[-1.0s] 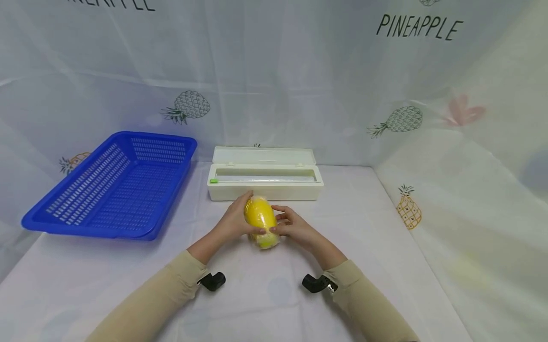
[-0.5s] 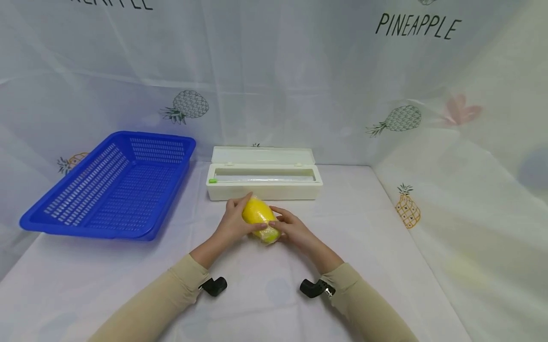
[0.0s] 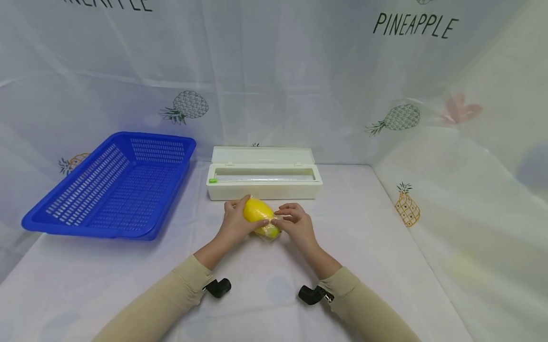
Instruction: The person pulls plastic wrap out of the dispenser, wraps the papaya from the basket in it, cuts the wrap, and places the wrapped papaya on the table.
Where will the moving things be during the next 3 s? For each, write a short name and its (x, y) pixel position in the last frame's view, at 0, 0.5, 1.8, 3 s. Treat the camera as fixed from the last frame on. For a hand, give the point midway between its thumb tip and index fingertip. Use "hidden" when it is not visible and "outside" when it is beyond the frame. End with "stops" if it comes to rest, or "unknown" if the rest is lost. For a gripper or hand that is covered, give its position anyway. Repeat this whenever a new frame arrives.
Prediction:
yellow papaya in plastic wrap: (261, 218) (260, 217) (260, 232) hidden
left hand: (259, 210) (254, 210) (242, 227) unknown
right hand: (274, 219) (276, 216) (278, 230) unknown

